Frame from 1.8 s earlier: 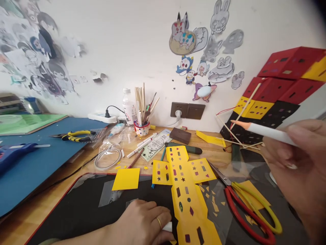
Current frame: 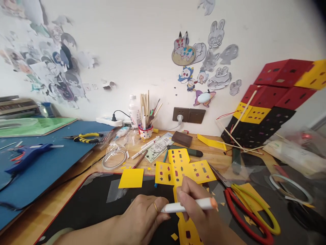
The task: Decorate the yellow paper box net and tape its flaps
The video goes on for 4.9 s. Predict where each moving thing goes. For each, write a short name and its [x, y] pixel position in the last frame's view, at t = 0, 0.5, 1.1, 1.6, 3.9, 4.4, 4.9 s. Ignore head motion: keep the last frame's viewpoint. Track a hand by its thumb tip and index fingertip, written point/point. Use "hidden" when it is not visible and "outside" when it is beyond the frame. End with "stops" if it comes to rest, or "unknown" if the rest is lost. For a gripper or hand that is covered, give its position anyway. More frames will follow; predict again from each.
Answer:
white marker with orange tip: [190, 206] [144, 153] [156, 170] stops
yellow paper box net: [182, 176] [182, 176] [182, 176] [204, 215] [232, 206] stops
left hand: [168, 212]/[168, 212] [143, 156]/[138, 157] [163, 165]/[166, 163] [168, 169]/[163, 166] unknown
right hand: [178, 187]/[187, 204] [219, 156]/[222, 161] [218, 150]/[220, 156] [249, 163]/[247, 170] unknown

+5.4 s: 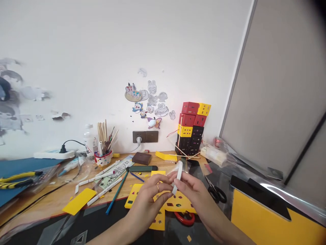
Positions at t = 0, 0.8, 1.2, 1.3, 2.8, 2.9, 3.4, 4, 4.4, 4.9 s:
yellow paper box net: [160, 197] [160, 197] [160, 197] [160, 197] [160, 197] [160, 197] [160, 197] [164, 199] [160, 225] [160, 228]
white tape roll: [178, 177] [181, 178] [171, 173] [163, 175] [166, 171] [168, 173] [177, 168] [205, 195] [212, 204] [197, 211]
left hand: [171, 190]/[175, 192] [113, 155]/[115, 153] [134, 168]/[137, 161] [158, 175]/[161, 166] [166, 182]/[170, 182] [166, 184]/[172, 185] [156, 175]/[164, 172] [138, 224]/[141, 228] [146, 217]/[142, 223] [142, 224]/[138, 223]
right hand: [177, 178]/[170, 175] [193, 168]/[200, 186] [175, 182]/[172, 189] [167, 188]/[169, 197] [170, 174]/[166, 172] [169, 175]/[167, 178] [178, 170]/[181, 173] [197, 202]/[202, 207] [204, 212]/[208, 217] [191, 222]/[195, 227]

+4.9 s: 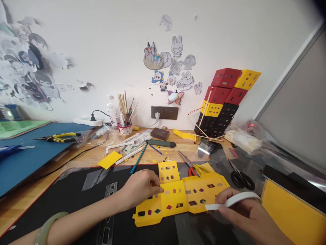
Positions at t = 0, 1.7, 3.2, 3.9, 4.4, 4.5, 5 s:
yellow paper box net: [178, 196] [179, 189] [173, 192] stops
white tape roll: [242, 201] hidden [190, 223] [192, 230] [194, 232] stops
left hand: [162, 190]/[158, 188] [162, 230]/[161, 239] outside outside outside outside outside/[157, 240]

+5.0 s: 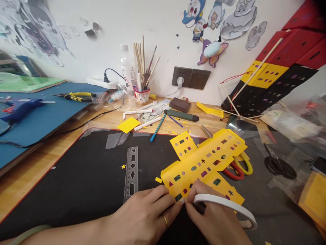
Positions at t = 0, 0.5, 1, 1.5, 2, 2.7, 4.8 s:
yellow paper box net: [202, 165] [201, 165] [202, 164] [201, 163] [199, 161] [201, 161] [217, 164]
white tape roll: [225, 208] [231, 213] [241, 202] [240, 197] [236, 196] [231, 195] outside
left hand: [174, 219]/[184, 206] [176, 214]/[183, 206] [178, 210]/[181, 207] [176, 211]/[178, 209] [175, 212]/[180, 208] [174, 213]/[186, 204] [202, 179]/[211, 181]
right hand: [194, 199]/[192, 205] [196, 196]/[193, 204] [203, 192]/[201, 196] [204, 189]/[203, 193] [200, 186]/[201, 190] [200, 184]/[199, 188] [292, 212]/[264, 214]

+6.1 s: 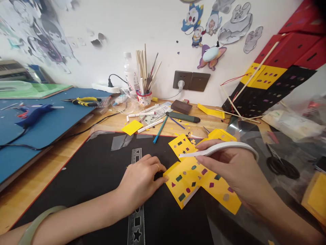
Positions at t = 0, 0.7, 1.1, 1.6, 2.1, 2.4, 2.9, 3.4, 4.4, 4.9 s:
yellow paper box net: [200, 170] [197, 173] [195, 173] [198, 172] [201, 172] [200, 173] [202, 174] [201, 178] [198, 178] [195, 178]
white tape roll: [232, 150] [199, 158] [198, 157] [209, 152] [206, 153] [205, 154] [206, 154] [196, 157] [193, 162] [195, 160]
left hand: [165, 176]/[165, 173] [162, 187]/[165, 186] [161, 185]/[165, 188] [167, 173]/[174, 173] [179, 187]/[179, 171] [180, 201]/[180, 172] [182, 219]/[173, 189] [177, 225]/[173, 193] [172, 220]/[173, 197] [168, 204]/[171, 195]
right hand: [198, 156]/[198, 150] [178, 163]/[179, 162] [177, 160]/[180, 159] [186, 147]/[190, 148] [184, 153]/[188, 152] [185, 154]/[187, 153] [184, 155]/[187, 153] [175, 163]/[178, 158] [174, 173]/[177, 167] [177, 171]/[177, 167]

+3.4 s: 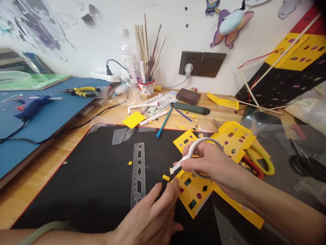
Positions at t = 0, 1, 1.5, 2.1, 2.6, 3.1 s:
white tape roll: [206, 156] [202, 160] [205, 159] [210, 150] [208, 145] [207, 147]
left hand: [182, 226]/[178, 192] [177, 221]/[178, 196] [173, 208]/[176, 196] [167, 212]/[180, 192] [164, 207]/[178, 191] [170, 202]/[180, 193]
right hand: [181, 162]/[184, 157] [180, 172]/[183, 165] [183, 170]/[183, 165] [186, 161]/[188, 166] [191, 157]/[191, 162] [192, 158]/[193, 165]

